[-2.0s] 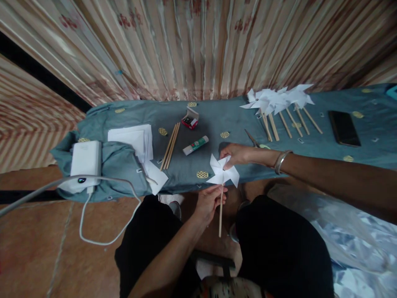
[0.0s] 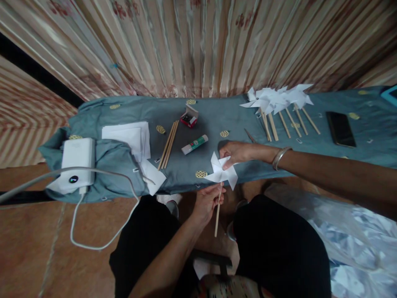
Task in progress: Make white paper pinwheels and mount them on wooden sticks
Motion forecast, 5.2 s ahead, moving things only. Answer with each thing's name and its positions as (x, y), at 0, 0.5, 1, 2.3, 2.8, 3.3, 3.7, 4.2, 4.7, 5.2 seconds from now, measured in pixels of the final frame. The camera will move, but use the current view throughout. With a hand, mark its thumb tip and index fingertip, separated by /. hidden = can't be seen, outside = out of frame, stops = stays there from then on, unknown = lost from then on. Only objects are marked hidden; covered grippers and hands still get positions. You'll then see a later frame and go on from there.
white paper pinwheel on a wooden stick: (221, 174) (226, 169) (236, 155) (240, 130) (247, 137) (246, 135) (245, 135) (245, 135) (246, 134) (247, 138)
left hand: (225, 186)/(225, 185) (230, 183)/(227, 184) (240, 173)/(236, 170) (245, 152)/(237, 150) (247, 160)/(241, 156) (246, 157)/(238, 153) (245, 157)/(238, 153) (246, 156)/(240, 153) (246, 156)/(239, 153) (247, 159)/(241, 155)
right hand: (224, 171)/(224, 165) (234, 150)/(230, 145) (263, 145)/(255, 144) (256, 150)/(251, 155) (270, 136)/(264, 133) (263, 141)/(257, 144) (259, 143)/(254, 147) (253, 146)/(250, 150) (254, 148)/(249, 157) (278, 134)/(273, 136)

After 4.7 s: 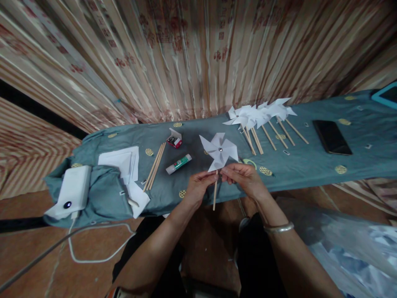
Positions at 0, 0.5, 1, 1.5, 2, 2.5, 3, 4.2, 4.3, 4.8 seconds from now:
white paper pinwheel on a wooden stick: (220, 155) (223, 158) (221, 155) (218, 155) (218, 155) (209, 149) (214, 149) (219, 156) stops
right hand: (223, 170)/(224, 177) (248, 154)/(248, 154) (235, 160)/(237, 162) (226, 165)/(229, 168) (219, 170)/(222, 173) (206, 186)/(211, 190) (231, 164)/(233, 175) (232, 164)/(232, 165) (230, 165)/(230, 167) (221, 171)/(223, 173)

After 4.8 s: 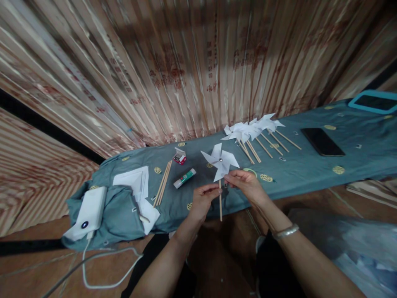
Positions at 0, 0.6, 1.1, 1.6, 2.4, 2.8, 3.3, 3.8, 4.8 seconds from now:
white paper pinwheel on a wooden stick: (220, 166) (224, 170) (223, 170) (219, 167) (220, 169) (228, 174) (222, 171) (219, 169) (208, 160)
left hand: (224, 190)/(222, 186) (226, 197)/(223, 192) (225, 196)/(221, 192) (223, 193)/(219, 189) (222, 195)/(219, 191) (227, 202)/(224, 197) (223, 198)/(219, 193) (222, 196)/(218, 191) (216, 185)/(214, 182)
right hand: (222, 178)/(225, 180) (248, 164)/(247, 165) (240, 169)/(240, 173) (228, 177)/(231, 182) (240, 173)/(243, 180) (244, 167)/(243, 167) (237, 173)/(240, 174) (230, 178)/(232, 180) (215, 195)/(219, 200)

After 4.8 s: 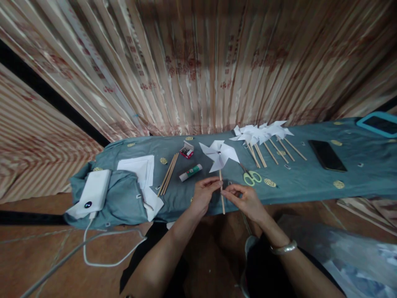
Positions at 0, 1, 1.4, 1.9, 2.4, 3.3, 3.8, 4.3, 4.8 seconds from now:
white paper pinwheel on a wooden stick: (219, 157) (231, 136) (249, 133) (249, 138) (249, 138) hidden hidden hidden hidden
left hand: (225, 182)/(222, 179) (215, 182)/(213, 177) (214, 183)/(214, 179) (214, 184)/(213, 179) (214, 184)/(212, 179) (217, 182)/(215, 179) stops
right hand: (222, 192)/(224, 197) (236, 169)/(238, 174) (255, 158)/(257, 160) (247, 158)/(252, 158) (246, 158)/(253, 158) (259, 152)/(263, 154) (264, 152)/(267, 153) unknown

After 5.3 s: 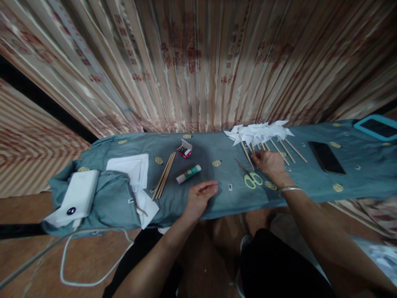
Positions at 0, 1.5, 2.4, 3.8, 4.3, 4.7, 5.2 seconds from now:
left hand: (221, 188)/(217, 183) (220, 188)/(217, 184) (219, 188)/(215, 184) (208, 228)/(201, 233) unknown
right hand: (253, 155)/(259, 159) (244, 155)/(248, 156) (250, 152)/(253, 153) (205, 193)/(204, 194) stops

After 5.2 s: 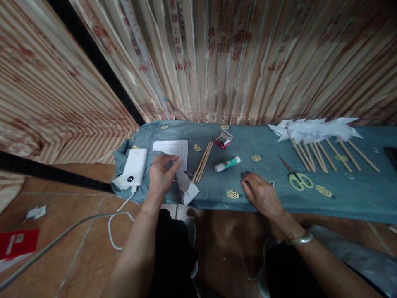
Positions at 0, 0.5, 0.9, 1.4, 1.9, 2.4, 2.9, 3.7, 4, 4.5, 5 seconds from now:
white square paper sheet: (173, 150) (173, 152) (173, 153) (174, 154) (240, 172) (264, 188) (269, 186) (264, 187) (265, 187) (260, 187) (260, 186)
left hand: (181, 162)/(179, 162) (178, 164)/(180, 162) (176, 161)/(178, 162) (177, 158)/(178, 160) (239, 186)/(240, 186) (268, 195)/(266, 196) (259, 186)/(265, 186) (250, 188)/(254, 185) (260, 199)/(266, 191) (260, 213)/(266, 197) (260, 215)/(265, 196)
right hand: (243, 182)/(242, 182) (243, 183)/(242, 183) (243, 183)/(242, 182) (243, 183)/(242, 183) (261, 183)/(258, 180) (273, 205)/(271, 195) (270, 202)/(262, 196) (274, 188)/(271, 189) (273, 189)/(273, 193) (271, 188)/(272, 192) (271, 186)/(272, 192)

